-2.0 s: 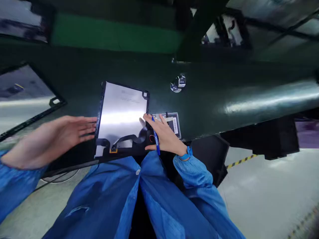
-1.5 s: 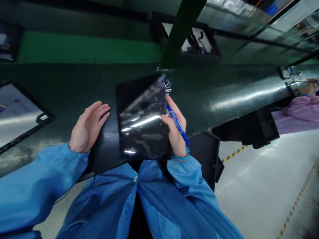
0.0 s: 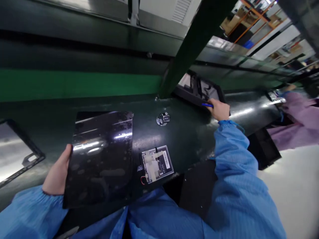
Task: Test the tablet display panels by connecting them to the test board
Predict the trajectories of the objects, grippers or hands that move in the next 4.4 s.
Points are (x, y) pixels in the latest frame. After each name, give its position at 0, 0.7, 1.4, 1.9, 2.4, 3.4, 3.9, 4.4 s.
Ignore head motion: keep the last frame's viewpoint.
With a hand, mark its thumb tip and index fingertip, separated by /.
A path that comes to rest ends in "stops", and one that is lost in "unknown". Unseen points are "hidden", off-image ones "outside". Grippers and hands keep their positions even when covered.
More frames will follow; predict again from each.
tablet display panel with clear film: (101, 159) (100, 152) (102, 151) (103, 156) (108, 156) (106, 170) (113, 165) (90, 184)
tablet display panel with clear film: (209, 91) (215, 135) stops
black two-compartment foam tray: (197, 88) (203, 120) stops
blue marker pen: (207, 105) (166, 165) (168, 171) (143, 198) (137, 197) (166, 221) (160, 211) (132, 145)
left hand: (77, 148)/(93, 144) (70, 145)/(83, 140) (69, 146)/(80, 138) (62, 150)/(86, 145) (65, 155)/(88, 145) (59, 173)/(100, 161) (78, 160)/(96, 158) unknown
right hand: (205, 106)/(207, 103) (163, 155)/(159, 152) (167, 155)/(161, 150) (129, 189)/(118, 186) (125, 192)/(122, 180) (141, 220)/(147, 206) (109, 220)/(129, 195) (109, 170)/(111, 129)

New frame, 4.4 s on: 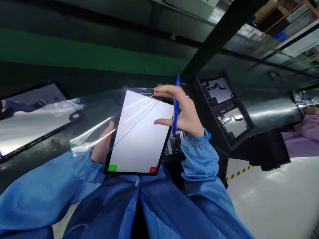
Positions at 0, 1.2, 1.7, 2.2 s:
tablet display panel with clear film: (140, 133) (142, 141) (140, 141) hidden
blue marker pen: (176, 106) (169, 100) (172, 100) (183, 101)
right hand: (155, 124)/(157, 92) (165, 86)/(153, 92) (169, 88)/(157, 89) (182, 90)/(169, 81)

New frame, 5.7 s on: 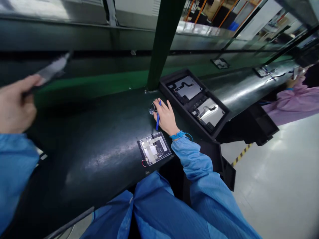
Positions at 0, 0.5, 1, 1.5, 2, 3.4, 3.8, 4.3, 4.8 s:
tablet display panel with clear film: (208, 114) (208, 114) (207, 124) (209, 117) (101, 140) (113, 146) (110, 146) stops
black two-compartment foam tray: (195, 103) (193, 102) (188, 108) (192, 108) stops
blue marker pen: (159, 116) (228, 130) (207, 148) (211, 151) (206, 155) (124, 134) (118, 143) (156, 144) (156, 144)
right hand: (155, 112)/(152, 102) (222, 126)/(238, 121) (207, 142)/(216, 140) (210, 144)/(217, 141) (211, 142)/(202, 135) (109, 130)/(108, 131) (100, 152)/(112, 148) (143, 141)/(145, 140) (145, 142)/(146, 141)

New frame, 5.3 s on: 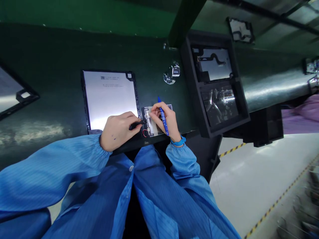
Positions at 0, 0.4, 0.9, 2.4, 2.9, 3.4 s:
tablet display panel with clear film: (110, 104) (110, 104) (112, 110) (104, 101) (104, 99) (107, 97)
blue marker pen: (163, 117) (160, 117) (149, 126) (172, 119) (199, 189) hidden
left hand: (141, 122)/(140, 122) (141, 121)/(141, 122) (73, 122)/(74, 111) (67, 90)/(66, 79) (58, 80)/(62, 75) (52, 77)/(76, 73)
right hand: (149, 114)/(152, 112) (146, 119)/(148, 113) (136, 143)/(132, 108) (166, 112)/(163, 114) (156, 206)/(168, 173) unknown

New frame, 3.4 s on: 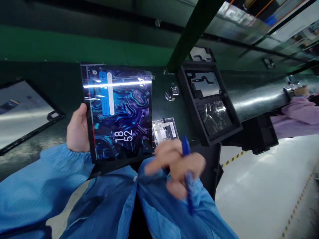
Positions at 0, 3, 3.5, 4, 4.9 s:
tablet display panel with clear film: (120, 114) (136, 130) (134, 130) (128, 127) hidden
blue marker pen: hidden (158, 91) (158, 91) (175, 88) (174, 131)
left hand: (84, 102)/(101, 98) (104, 112)/(121, 113) unknown

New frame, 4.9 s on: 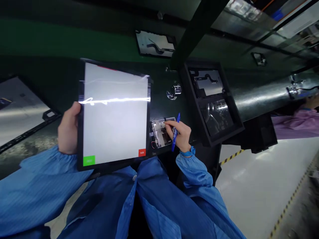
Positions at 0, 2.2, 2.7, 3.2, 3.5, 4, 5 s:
tablet display panel with clear film: (217, 117) (217, 117) (217, 117) (217, 117) (217, 117) (244, 111) hidden
black two-compartment foam tray: (211, 100) (211, 100) (211, 100) (206, 102) (204, 102) (206, 102) (211, 98)
blue marker pen: (176, 131) (179, 94) (214, 126) (222, 143) (220, 145) (220, 143) (193, 156)
right hand: (168, 124)/(164, 124) (174, 90)/(176, 82) (209, 114)/(212, 107) (222, 138)/(233, 139) (222, 139)/(231, 139) (222, 139)/(231, 139) (180, 136)/(179, 136)

